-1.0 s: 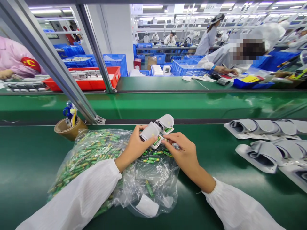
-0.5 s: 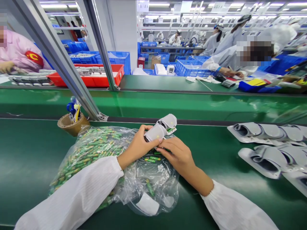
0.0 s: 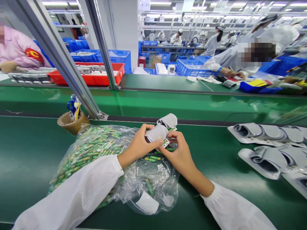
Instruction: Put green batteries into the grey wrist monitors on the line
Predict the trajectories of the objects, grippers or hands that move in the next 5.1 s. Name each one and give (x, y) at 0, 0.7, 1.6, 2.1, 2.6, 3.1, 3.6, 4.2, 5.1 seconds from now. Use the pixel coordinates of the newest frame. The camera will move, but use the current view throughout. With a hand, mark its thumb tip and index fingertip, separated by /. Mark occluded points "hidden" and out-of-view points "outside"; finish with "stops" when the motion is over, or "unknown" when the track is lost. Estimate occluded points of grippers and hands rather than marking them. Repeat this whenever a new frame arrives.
grey wrist monitor: (157, 135) (153, 130) (138, 122) stops
grey wrist monitor: (262, 161) (262, 161) (262, 161) (270, 156) (177, 130) (160, 140) (158, 140) (159, 140) (157, 138)
green battery: hidden hidden hidden hidden hidden (174, 132) (169, 143) hidden hidden
left hand: (162, 141)/(155, 130) (157, 135)/(149, 122) (231, 136)/(237, 126) (271, 171)/(257, 148) (180, 134)/(176, 123) (161, 135)/(162, 126) (163, 140)/(160, 127) (161, 142)/(162, 130) (158, 138)/(158, 126)
right hand: (159, 144)/(167, 135) (164, 138)/(165, 133) unknown

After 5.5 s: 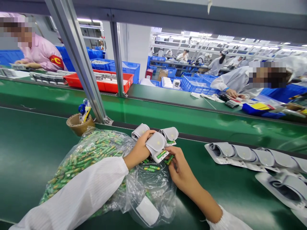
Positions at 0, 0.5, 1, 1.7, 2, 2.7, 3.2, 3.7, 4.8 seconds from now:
grey wrist monitor: (157, 146) (156, 145) (156, 145) (159, 149) (158, 150) (164, 152) (170, 151) (158, 141) (174, 135)
green battery: (169, 160) (167, 161) (163, 163) (169, 164) hidden hidden hidden (166, 150) hidden
left hand: (159, 141)/(159, 134) (159, 139)/(158, 134) (159, 140)/(158, 134) (161, 146)/(160, 137) (161, 148)/(162, 138) (167, 154)/(166, 138) (168, 162)/(166, 137) (159, 138)/(155, 132) (188, 145)/(195, 133)
right hand: (171, 163)/(164, 150) (169, 159)/(166, 157) (164, 165)/(162, 164) (170, 167)/(169, 166) (163, 165)/(159, 164) (163, 162)/(168, 149) (182, 146)/(178, 150) (157, 171)/(154, 167) (154, 153)/(158, 155)

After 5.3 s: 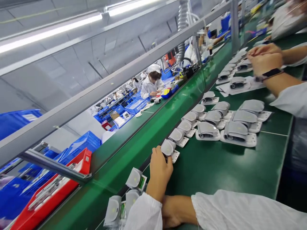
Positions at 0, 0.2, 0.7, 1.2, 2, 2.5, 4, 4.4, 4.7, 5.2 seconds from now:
grey wrist monitor: (169, 149) (149, 164) (136, 188) (137, 189) (140, 188) (142, 185) (138, 187) (139, 186) (143, 186) (141, 184)
green battery: hidden hidden (148, 178) (148, 188) (147, 199) hidden hidden hidden hidden hidden
green battery: hidden hidden hidden (157, 189) (157, 192) hidden hidden (147, 195) hidden hidden
left hand: (167, 157)/(163, 150) (148, 175)/(142, 161) (137, 194)/(128, 184) (142, 197)/(130, 188) (142, 199)/(131, 188) (143, 197)/(134, 187) (143, 197)/(130, 190) (141, 199)/(129, 191) (144, 201)/(130, 192) (143, 198)/(131, 188)

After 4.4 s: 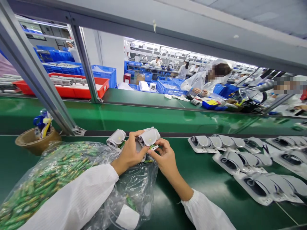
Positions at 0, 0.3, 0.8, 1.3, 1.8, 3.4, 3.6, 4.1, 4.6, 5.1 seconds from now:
grey wrist monitor: (150, 138) (151, 140) (151, 138) (153, 140) (155, 138) hidden (173, 140) stops
grey wrist monitor: (200, 143) (200, 143) (200, 143) (200, 143) (200, 143) (164, 154) (123, 163) (113, 151) (119, 145) (124, 146)
left hand: (148, 146)/(142, 134) (149, 149)/(145, 135) (148, 147)/(144, 133) (150, 149)/(146, 136) (149, 147)/(147, 136) (148, 187)/(148, 140) (126, 184)/(127, 145) (109, 156)/(118, 144) (116, 153)/(120, 137) (120, 155)/(121, 136)
right hand: (148, 150)/(154, 144) (148, 151)/(156, 144) (151, 148)/(152, 143) (150, 148)/(153, 141) (160, 141)/(160, 138) (154, 163)/(167, 158) (137, 178)/(143, 171) (124, 174)/(120, 168) (134, 162)/(131, 161) (138, 155)/(141, 151)

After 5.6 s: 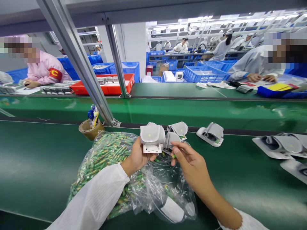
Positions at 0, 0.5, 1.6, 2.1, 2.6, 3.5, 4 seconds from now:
grey wrist monitor: (152, 137) (152, 135) (160, 141) (159, 144) (156, 144) (158, 145) (155, 148)
green battery: (174, 155) (176, 155) (169, 151) (161, 154) (157, 156) (164, 154) (154, 157)
left hand: (149, 134)/(157, 139) (148, 133)/(158, 134) (154, 136)/(156, 141) (157, 139)/(155, 133) (153, 138)/(155, 135) (156, 140)/(157, 134) (152, 139)/(155, 140)
right hand: (174, 147)/(170, 144) (173, 150)/(166, 150) (175, 149)/(170, 149) (166, 153)/(165, 153) (163, 160)/(158, 155) (166, 154)/(167, 151) (162, 161)/(156, 159)

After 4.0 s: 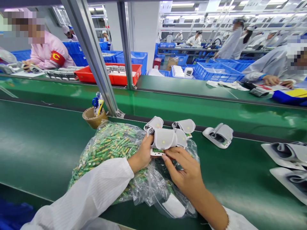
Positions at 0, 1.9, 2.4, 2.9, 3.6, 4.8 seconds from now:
grey wrist monitor: (163, 141) hidden hidden (167, 138) (170, 141) (171, 141)

